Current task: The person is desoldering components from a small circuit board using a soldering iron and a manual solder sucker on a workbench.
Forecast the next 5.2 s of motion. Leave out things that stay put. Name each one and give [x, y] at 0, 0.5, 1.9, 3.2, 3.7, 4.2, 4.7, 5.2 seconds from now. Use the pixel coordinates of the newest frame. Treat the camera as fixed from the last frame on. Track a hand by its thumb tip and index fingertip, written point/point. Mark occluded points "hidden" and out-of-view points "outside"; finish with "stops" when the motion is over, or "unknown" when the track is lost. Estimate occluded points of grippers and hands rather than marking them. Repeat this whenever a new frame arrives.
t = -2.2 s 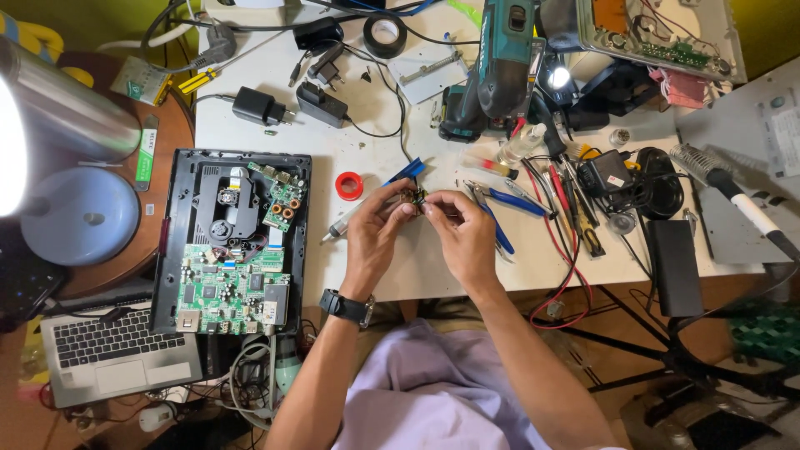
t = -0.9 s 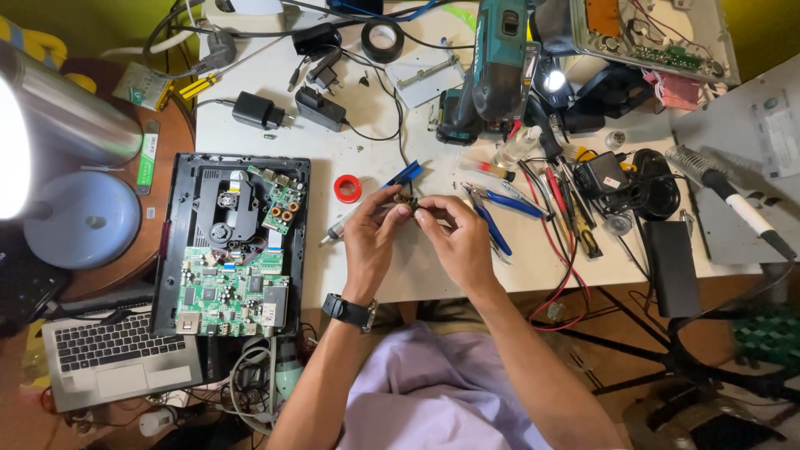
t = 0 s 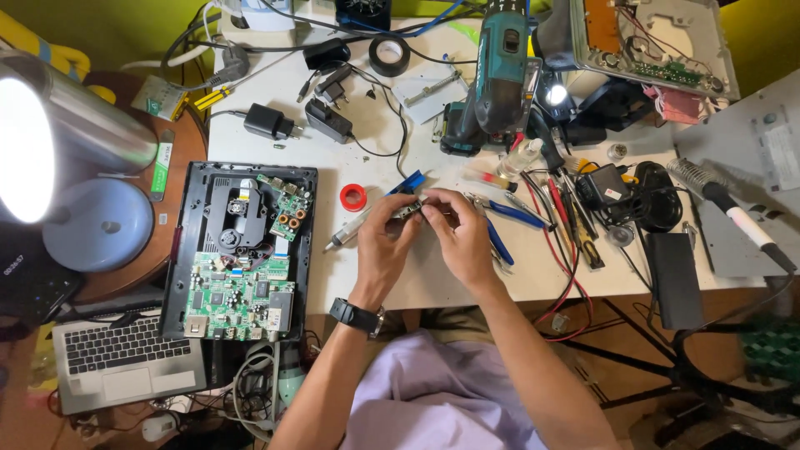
small green circuit board with black cable: [408, 210] [398, 208] [413, 222] [407, 234] stops
red solder spool: [354, 198] [354, 198] [354, 198] [356, 195] [349, 194] [373, 175] [574, 225] [403, 229]
white and black soldering iron: [732, 210] [732, 210] [732, 210] [732, 210] [732, 210] [741, 219] outside [591, 279]
left hand: [421, 217]/[415, 196] [402, 212]/[403, 196] [397, 213]/[406, 215] [359, 207]/[362, 190] [355, 208]/[363, 193] [381, 181]/[381, 159] [574, 213]/[590, 200] [404, 224]/[412, 227]
right hand: [428, 204]/[426, 191] [421, 197]/[416, 192] [421, 230]/[425, 207] [419, 245]/[423, 216] [658, 223]/[683, 231] [719, 216]/[724, 209] [778, 256]/[784, 246] [566, 276]/[590, 278]

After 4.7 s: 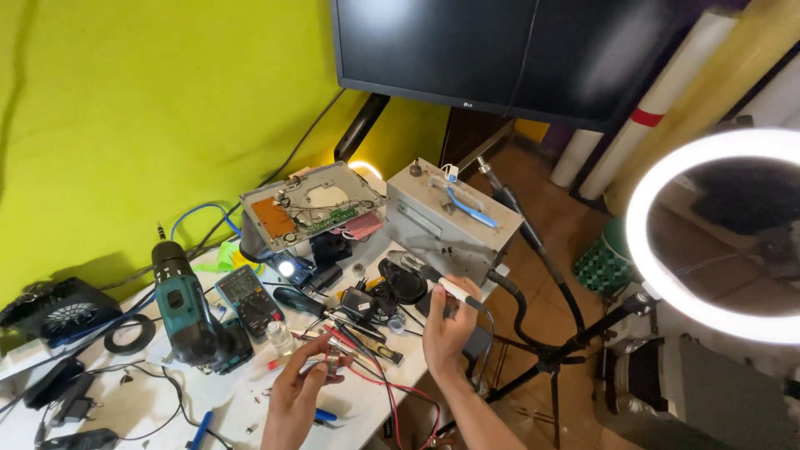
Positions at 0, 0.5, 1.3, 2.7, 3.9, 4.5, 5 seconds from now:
red solder spool: [330, 364] outside outside outside outside outside outside
white and black soldering iron: [444, 284] [334, 415] outside outside outside outside outside
left hand: [320, 358]/[331, 335] outside outside outside outside outside outside
right hand: [441, 292]/[443, 280] [337, 414]/[349, 403] outside outside outside outside outside

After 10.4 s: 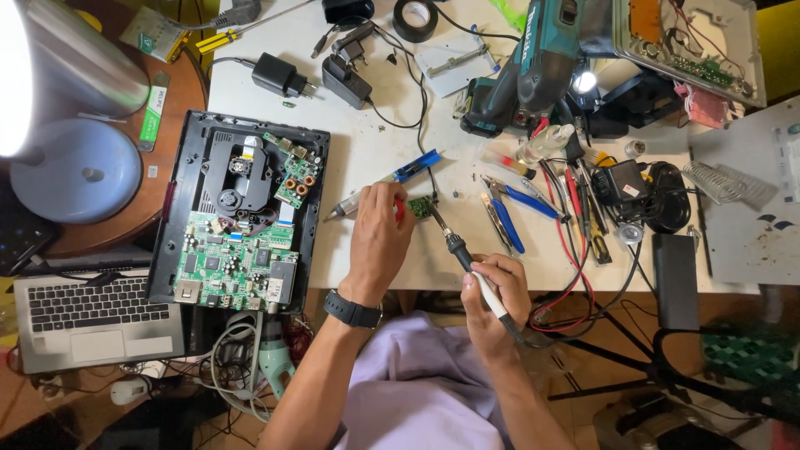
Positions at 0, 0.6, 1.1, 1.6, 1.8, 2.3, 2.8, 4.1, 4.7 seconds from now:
small green circuit board with black cable: [420, 207] [420, 207] [420, 207] [420, 207] [420, 207] [420, 207] [420, 207] [420, 207] [455, 188]
red solder spool: [399, 210] [407, 210] [404, 210] [366, 194] [402, 232] [557, 255] [675, 238] [365, 137] [369, 143]
white and black soldering iron: [472, 270] [470, 270] [469, 269] [512, 272] [542, 275] [712, 270] outside [763, 215] [763, 215]
left hand: [398, 208]/[402, 200] [405, 210]/[410, 201] [404, 208]/[407, 199] [369, 192]/[371, 182] [412, 228]/[421, 222] [568, 258]/[577, 248] [699, 243]/[690, 238] [372, 148]/[367, 121] [426, 203]/[431, 185]
right hand: [469, 272]/[474, 265] [466, 272]/[471, 265] [467, 271]/[470, 264] [510, 277]/[513, 270] [543, 275]/[548, 270] [704, 276]/[718, 294] outside [417, 229]/[454, 193] [476, 198]/[470, 183]

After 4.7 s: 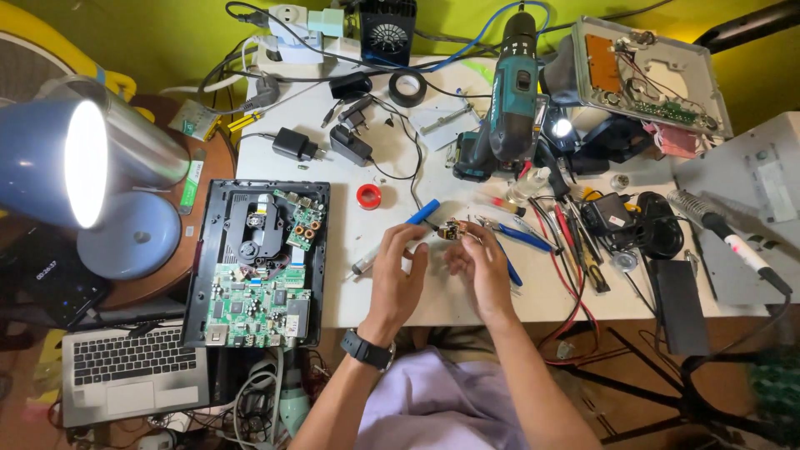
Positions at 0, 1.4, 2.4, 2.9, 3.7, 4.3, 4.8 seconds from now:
small green circuit board with black cable: [450, 230] [448, 245] [416, 239] [434, 248] [426, 243] [431, 242] [434, 245]
left hand: [422, 245]/[424, 229] [431, 239]/[437, 230] [406, 245]/[412, 236] [422, 252]/[424, 239] [427, 255]/[420, 228] [431, 256]/[424, 233] [436, 260]/[430, 237]
right hand: [468, 238]/[463, 225] [444, 266]/[457, 229] [466, 249]/[473, 233] [454, 239]/[456, 234] [444, 249]/[449, 245] [453, 245]/[450, 239] [453, 249]/[450, 244]

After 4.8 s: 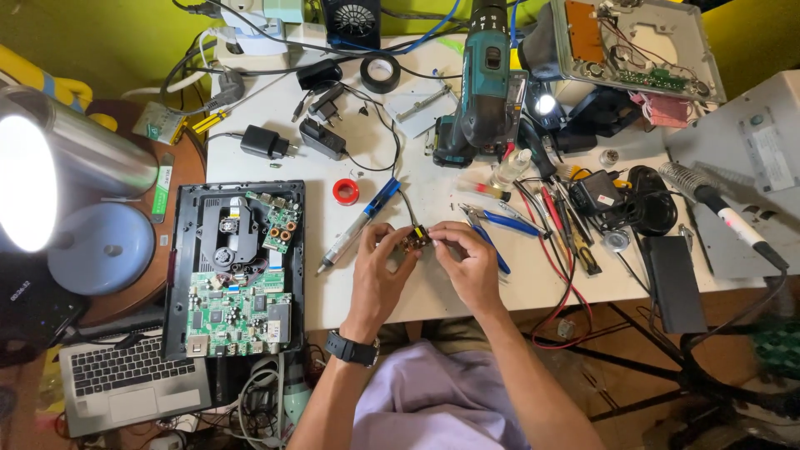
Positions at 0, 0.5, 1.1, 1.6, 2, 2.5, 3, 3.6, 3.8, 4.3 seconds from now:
right hand: [435, 242]/[431, 237] [439, 240]/[460, 216] [433, 241]/[443, 224] [434, 241]/[434, 230] [437, 241]/[441, 225] [436, 244]/[451, 212] [433, 243]/[461, 209] [432, 242]/[467, 211] [431, 243]/[464, 212] [432, 242]/[453, 215]

